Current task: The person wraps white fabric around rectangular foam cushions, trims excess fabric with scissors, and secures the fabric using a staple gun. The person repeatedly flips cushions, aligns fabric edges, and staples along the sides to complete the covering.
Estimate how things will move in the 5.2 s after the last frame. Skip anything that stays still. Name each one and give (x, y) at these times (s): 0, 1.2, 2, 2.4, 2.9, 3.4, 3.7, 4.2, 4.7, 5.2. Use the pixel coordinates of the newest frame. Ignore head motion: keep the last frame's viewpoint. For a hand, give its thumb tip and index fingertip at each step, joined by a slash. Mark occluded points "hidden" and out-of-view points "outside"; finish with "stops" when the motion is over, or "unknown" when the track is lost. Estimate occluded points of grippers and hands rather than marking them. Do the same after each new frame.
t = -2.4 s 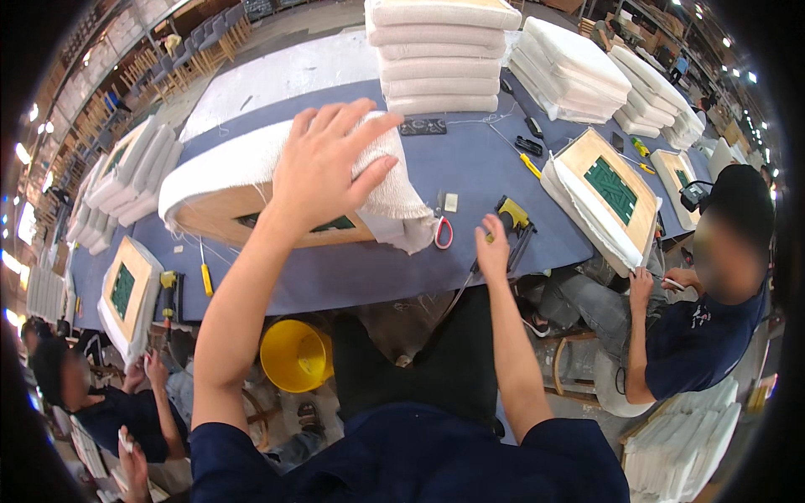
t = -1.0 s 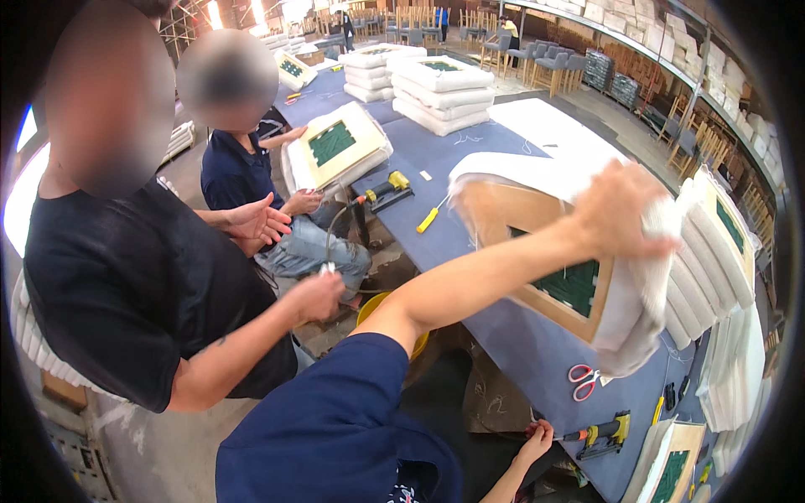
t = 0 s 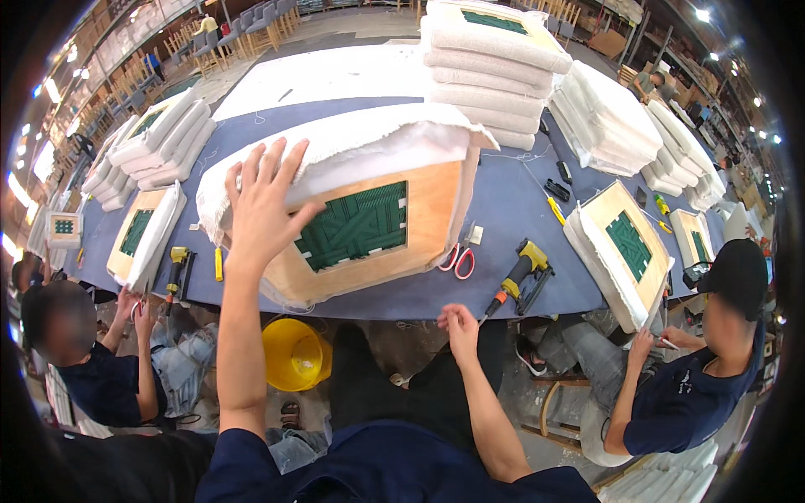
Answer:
white fabric-covered seat cushion: (346, 207) (355, 214) (362, 215) (366, 219) (374, 238) (368, 204) (364, 199) (359, 196) (364, 194) (353, 192)
left hand: (303, 189)/(301, 146) (286, 164)/(276, 161) (294, 240)/(293, 219) (300, 264)/(297, 240) (309, 304)/(301, 283) (332, 256)/(317, 228) (413, 218)/(430, 123) (398, 181)/(434, 138) (449, 155)/(457, 118) (449, 162)/(460, 122)
right hand: (452, 310)/(445, 309) (498, 180)/(497, 156) (510, 209)/(464, 197) (515, 219)/(492, 211) (516, 243)/(472, 231) (484, 215)/(440, 225) (471, 176)/(435, 192) (464, 177)/(462, 168) (453, 169)/(446, 163) (506, 282)/(535, 265)

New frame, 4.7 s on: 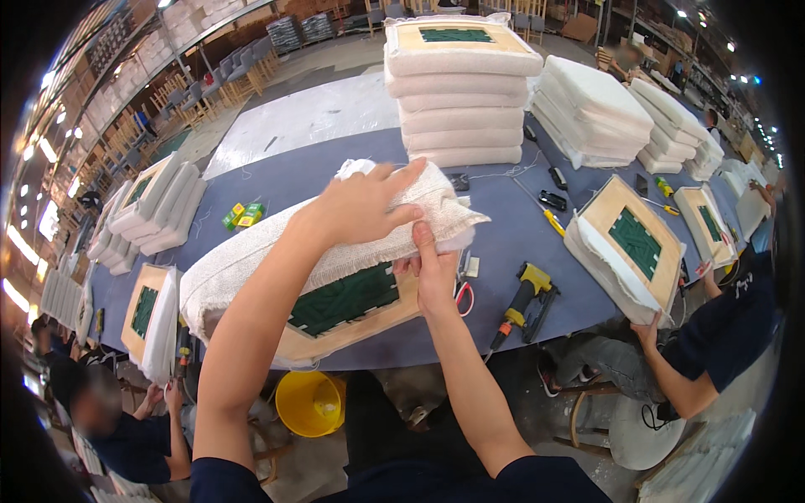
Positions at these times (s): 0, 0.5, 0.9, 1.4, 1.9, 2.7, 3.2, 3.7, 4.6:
white fabric-covered seat cushion: (333, 264) (324, 263) (324, 262) (334, 274) (331, 281) (331, 279) (324, 281) stops
yellow pneumatic staple gun: (528, 299) (531, 295) (534, 282) (461, 278) (466, 298) (434, 307) (452, 270) (434, 285) (431, 298)
left hand: (412, 209)/(416, 163) (417, 213)/(422, 166) (416, 225)/(424, 170) (405, 228)/(436, 176) (424, 221)/(428, 170) (388, 230)/(411, 185) (389, 232)/(416, 184) (381, 240)/(416, 184) (363, 234)/(386, 192)
right hand: (421, 220)/(416, 212) (510, 309)/(538, 287) (531, 288)/(545, 271) (431, 282)/(437, 270) (428, 301)/(434, 288) (412, 322)/(423, 296) (425, 278)/(429, 271) (411, 296)/(416, 286) (402, 300)/(408, 291)

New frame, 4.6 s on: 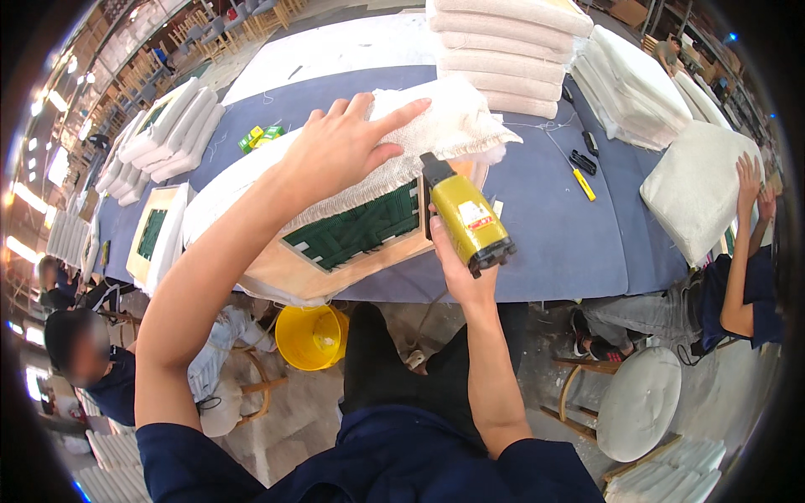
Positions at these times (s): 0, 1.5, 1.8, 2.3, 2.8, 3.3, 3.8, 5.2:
white fabric-covered seat cushion: (346, 195) (333, 190) (330, 188) (338, 189) (319, 193) (318, 194) (331, 190) (317, 196)
yellow pneumatic staple gun: (465, 219) (436, 222) (416, 197) (397, 208) (390, 183) (382, 190) (368, 202) (339, 216)
left hand: (394, 147)/(426, 105) (359, 154)/(386, 109) (359, 162)/(392, 114) (347, 174)/(387, 110) (315, 154)/(330, 109) (311, 164)/(333, 112) (308, 184)/(335, 112) (281, 194)/(297, 126)
right hand: (428, 223)/(434, 215) (403, 232)/(412, 215) (392, 211)/(399, 207) (374, 231)/(386, 207) (367, 199)/(376, 192) (356, 207)/(363, 199) (347, 228)/(356, 207) (317, 239)/(328, 221)

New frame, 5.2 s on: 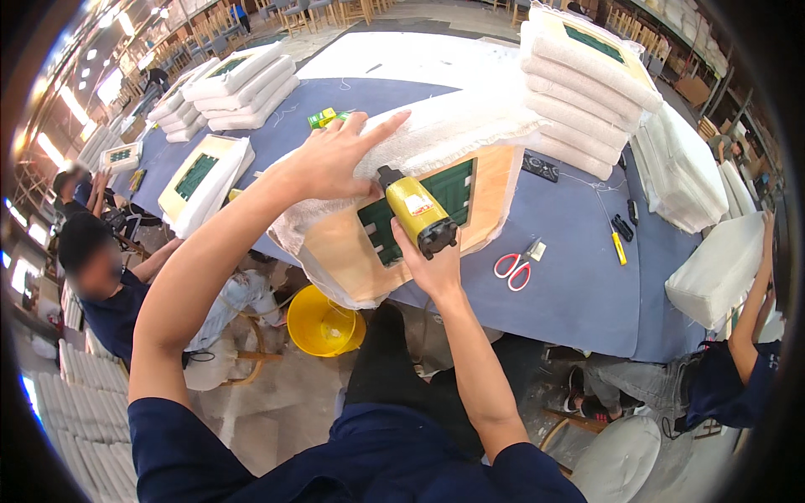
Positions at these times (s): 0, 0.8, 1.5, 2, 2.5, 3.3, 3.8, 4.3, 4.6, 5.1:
white fabric-covered seat cushion: (402, 189) (394, 192) (386, 189) (380, 184) (379, 185) (381, 189) stops
yellow pneumatic staple gun: (418, 213) (408, 214) (408, 222) (383, 245) (397, 244) (378, 238) (380, 242) (363, 241) (361, 246) (358, 255)
left hand: (368, 175)/(403, 119) (350, 176)/(380, 133) (342, 181)/(359, 117) (317, 138)/(333, 118) (328, 182)/(344, 138) (322, 192)/(332, 132) (309, 198)/(321, 145) (309, 211)/(322, 143) (305, 208)/(318, 148) (296, 217)/(314, 152)
right hand: (391, 227)/(405, 214) (384, 229)/(394, 218) (381, 236)/(396, 217) (362, 266)/(378, 237) (379, 262)/(389, 243) (358, 263)/(373, 239) (367, 265)/(386, 237) (347, 260)/(354, 250) (345, 269)/(358, 247) (347, 267)/(357, 253)

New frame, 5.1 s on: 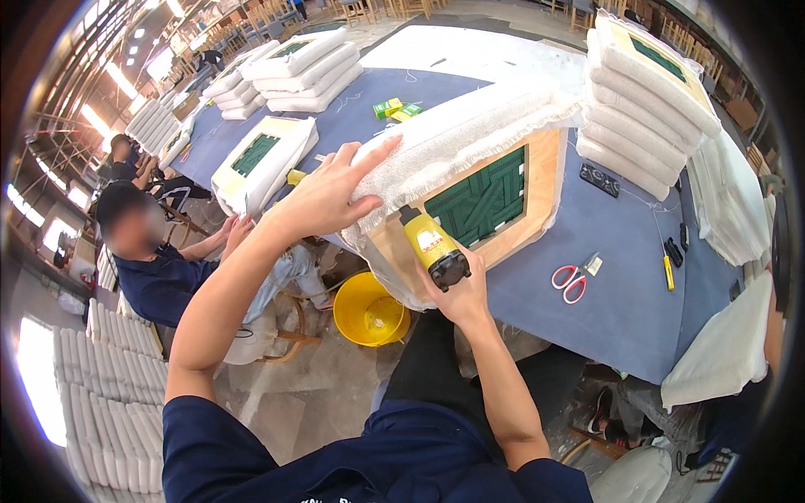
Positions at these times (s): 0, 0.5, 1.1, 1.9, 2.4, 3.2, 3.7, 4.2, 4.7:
white fabric-covered seat cushion: (455, 189) (462, 186) (513, 237) (458, 252) (464, 258) (471, 270) (464, 250) (473, 274) (497, 217)
yellow pneumatic staple gun: (434, 249) (449, 260) (620, 319) stops
left hand: (370, 203)/(395, 139) (375, 212)/(395, 128) (428, 343)/(428, 234) (379, 232)/(361, 210) (394, 215)/(380, 222) (396, 200)/(382, 223) (391, 204)/(378, 224) (374, 288)/(403, 288) (437, 289)/(453, 282)
right hand: (417, 259)/(428, 246) (428, 281)/(450, 252) (577, 312)/(588, 297) (552, 335)/(574, 320) (544, 275)/(573, 265) (598, 246)/(618, 241) (490, 269)/(508, 247) (552, 281)/(564, 284) (486, 341)/(494, 344)

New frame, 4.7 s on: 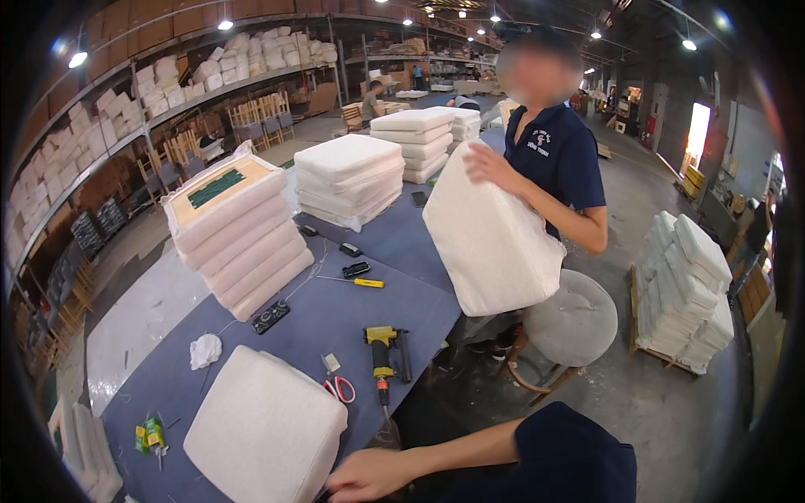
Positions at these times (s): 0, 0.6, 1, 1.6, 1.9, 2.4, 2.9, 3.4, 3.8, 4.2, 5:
red-handled scissors: (337, 385) (337, 385) (337, 385) (337, 385) (337, 385) (337, 385) (337, 384) (323, 349) stops
small pale strip of staples: (331, 362) (331, 362) (331, 362) (331, 362) (331, 362) (331, 362) (326, 363) (327, 345) (328, 327) stops
left hand: outside/(306, 489) (268, 494)/(253, 486) (268, 494)/(253, 486) (262, 497)/(247, 488) (263, 500)/(247, 490) (270, 502)/(254, 492) stops
right hand: (348, 494)/(356, 486) (487, 467)/(495, 478) (405, 471)/(413, 478) (427, 349)/(426, 346) (331, 414)/(334, 393) (373, 407)/(369, 391) (333, 373)/(344, 356) (338, 311)/(344, 296) (316, 341)/(311, 337) (322, 346)/(322, 344) (360, 296)/(359, 298)

